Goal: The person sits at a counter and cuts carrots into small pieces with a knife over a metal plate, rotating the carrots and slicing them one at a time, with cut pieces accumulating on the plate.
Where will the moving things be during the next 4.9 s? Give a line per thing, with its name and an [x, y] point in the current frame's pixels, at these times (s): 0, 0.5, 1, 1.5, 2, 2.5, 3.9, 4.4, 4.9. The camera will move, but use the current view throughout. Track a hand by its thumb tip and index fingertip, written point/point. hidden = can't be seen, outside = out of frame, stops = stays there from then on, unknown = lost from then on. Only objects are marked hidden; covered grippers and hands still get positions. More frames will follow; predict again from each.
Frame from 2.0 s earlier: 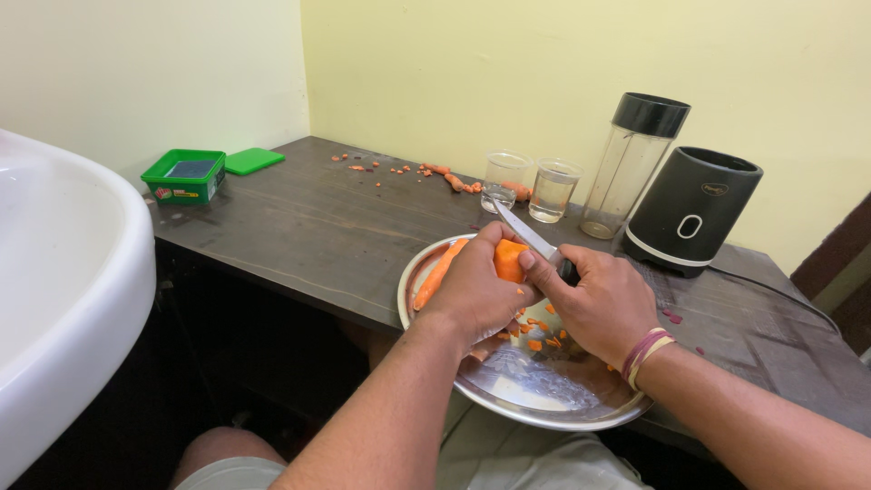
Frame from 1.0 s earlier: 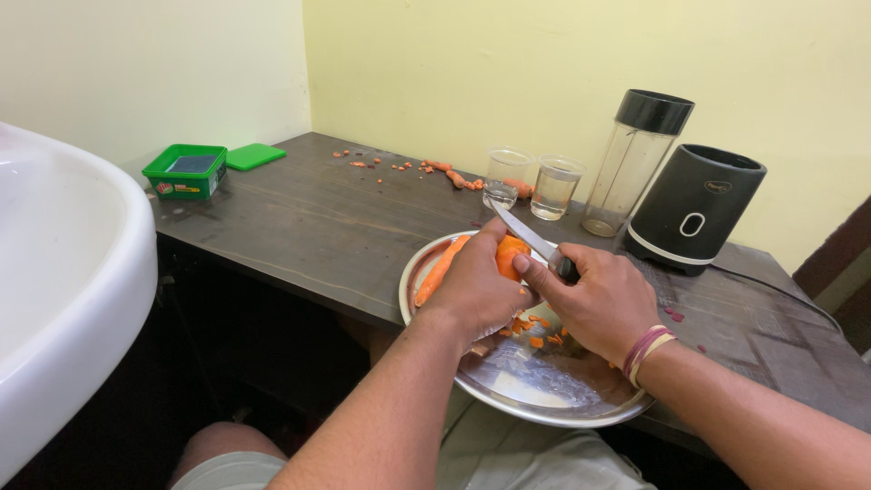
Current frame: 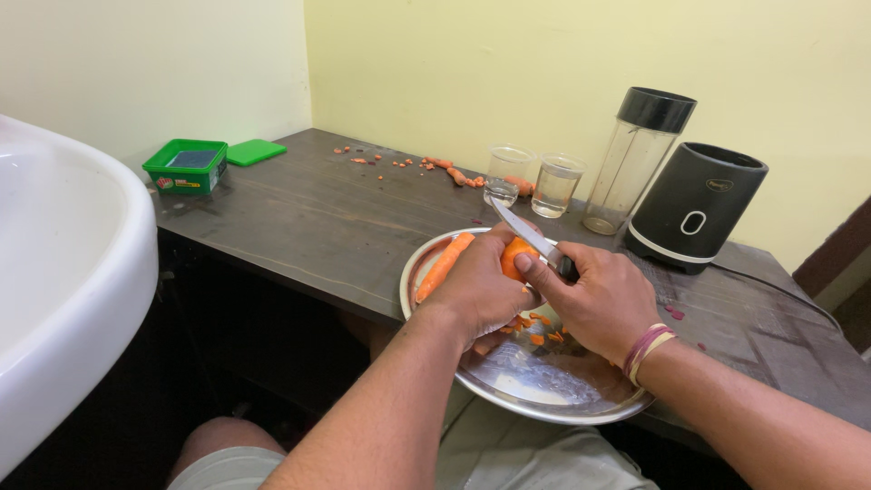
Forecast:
left hand: [545, 295]/[537, 236] [554, 295]/[552, 244] [547, 296]/[541, 256] [549, 296]/[541, 237] [544, 296]/[545, 248] [540, 287]/[518, 237] [551, 305]/[541, 254] [553, 300]/[543, 246] [554, 304]/[542, 255]
right hand: [519, 263]/[548, 286] [519, 263]/[537, 272] [520, 263]/[542, 288] [521, 259]/[540, 279] [520, 257]/[537, 278] [519, 258]/[556, 289] [519, 259]/[542, 286] stops

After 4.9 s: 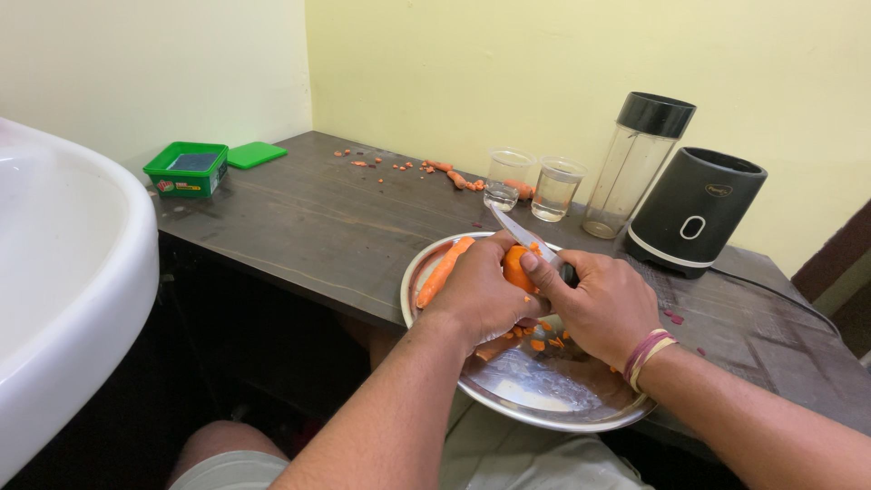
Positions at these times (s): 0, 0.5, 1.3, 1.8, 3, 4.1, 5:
left hand: [555, 308]/[542, 258] [548, 309]/[545, 253] [552, 309]/[541, 251] [545, 302]/[535, 247] [545, 308]/[531, 244] [548, 300]/[531, 250] [542, 297]/[531, 253]

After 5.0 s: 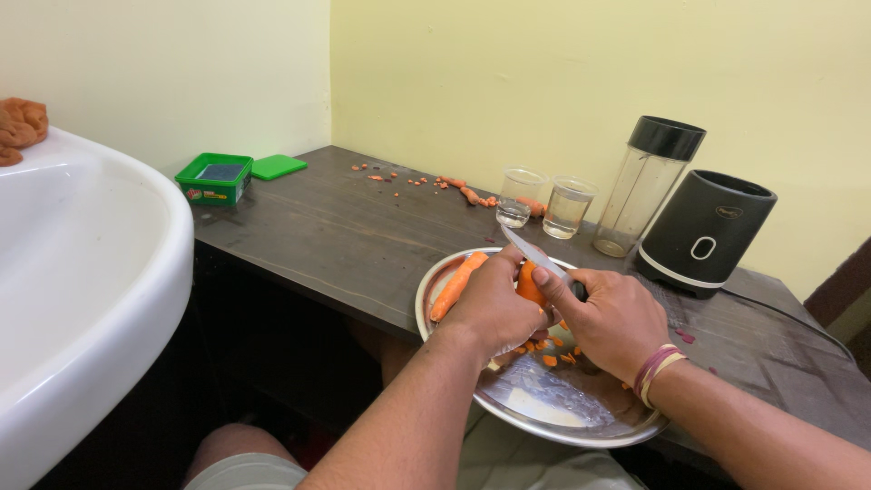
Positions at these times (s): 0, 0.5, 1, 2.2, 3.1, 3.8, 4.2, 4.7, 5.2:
left hand: [554, 314]/[544, 271] [554, 301]/[529, 254] [553, 301]/[542, 256] [539, 302]/[550, 258] [546, 310]/[549, 268] [540, 307]/[539, 260] [552, 309]/[527, 255] [548, 315]/[544, 247] [553, 314]/[549, 249]
right hand: [537, 273]/[555, 307] [539, 275]/[571, 304] [536, 278]/[564, 302] [535, 277]/[553, 305] [536, 277]/[562, 314] [537, 282]/[560, 320] [558, 263]/[561, 298] [536, 279]/[570, 313] [533, 280]/[557, 314]

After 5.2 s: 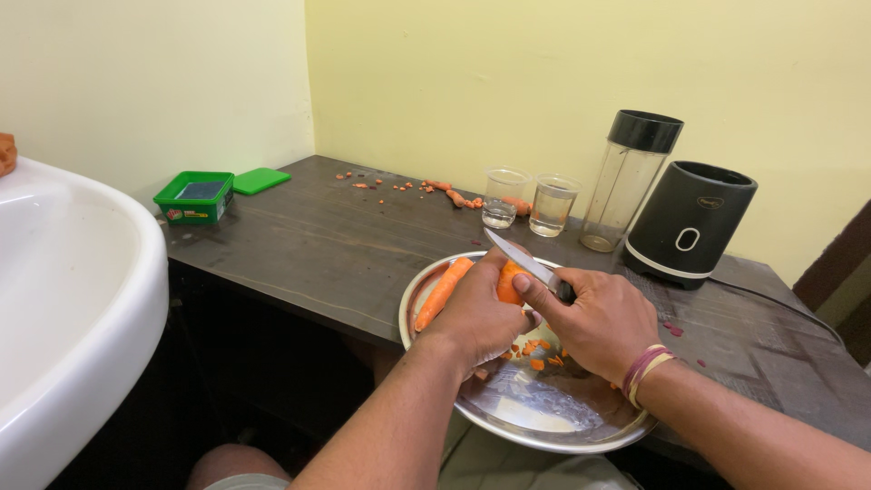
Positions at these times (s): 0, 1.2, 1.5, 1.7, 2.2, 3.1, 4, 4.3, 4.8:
black-handled knife: [538, 269] [541, 265] [539, 268] [538, 270] [538, 271] [550, 257] [541, 262] stops
left hand: [539, 315]/[532, 250] [551, 324]/[544, 260] [549, 325]/[540, 263] [544, 329]/[539, 268] [546, 311]/[537, 255] [537, 300]/[505, 254] [542, 308]/[524, 256] stops
right hand: [516, 283]/[544, 314] [520, 283]/[549, 310] [521, 279]/[544, 303] [521, 279]/[541, 304] [521, 280]/[545, 308] [526, 272]/[556, 296] [522, 278]/[545, 301] stops

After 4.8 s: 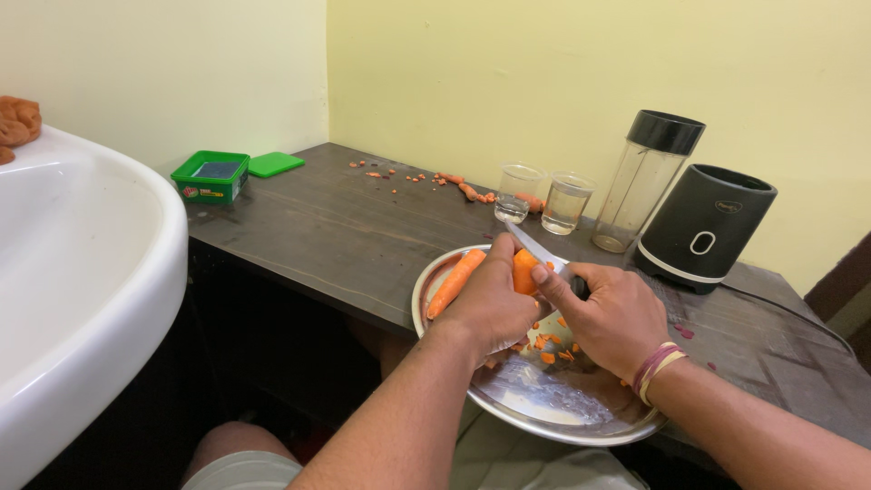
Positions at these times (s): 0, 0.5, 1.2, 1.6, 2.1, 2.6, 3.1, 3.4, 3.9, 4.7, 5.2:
black-handled knife: [553, 260] [555, 261] [550, 264] [546, 270] [552, 265] [549, 269] [551, 265] [549, 268] [546, 272] [550, 269] [542, 276]
left hand: [549, 301]/[534, 257] [542, 307]/[531, 256] [551, 310]/[544, 250] [547, 314]/[543, 258] [557, 309]/[549, 256] [555, 311]/[549, 250] [549, 315]/[544, 254] [547, 317]/[542, 254] [549, 316]/[539, 258] [539, 316]/[547, 266] [542, 315]/[549, 276]
right hand: [538, 274]/[554, 301] [529, 282]/[562, 306] [527, 280]/[557, 308] [527, 281]/[557, 316] [528, 283]/[559, 310] stops

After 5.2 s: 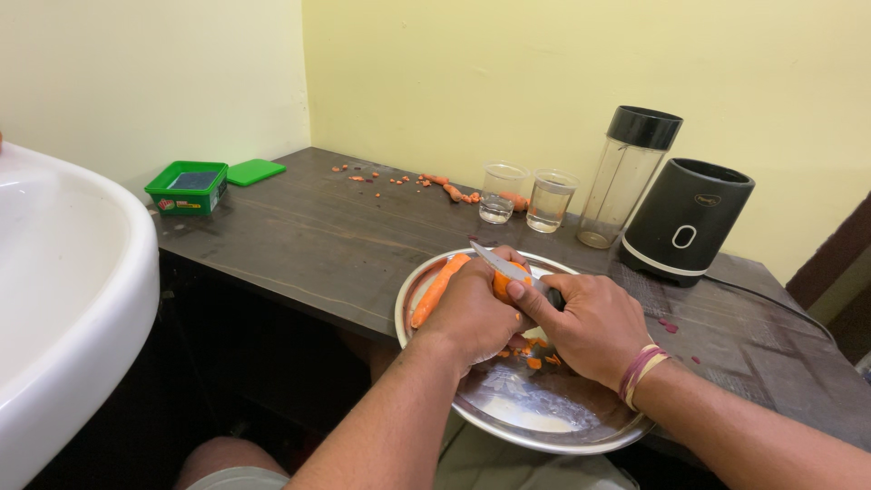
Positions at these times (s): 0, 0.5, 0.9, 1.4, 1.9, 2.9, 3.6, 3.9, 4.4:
right hand: [509, 290]/[539, 314] [510, 286]/[540, 312] [510, 290]/[540, 312] [511, 290]/[534, 318] [513, 285]/[529, 312] [511, 284]/[534, 295] [506, 292]/[540, 307] [506, 295]/[543, 317] [509, 290]/[537, 317]

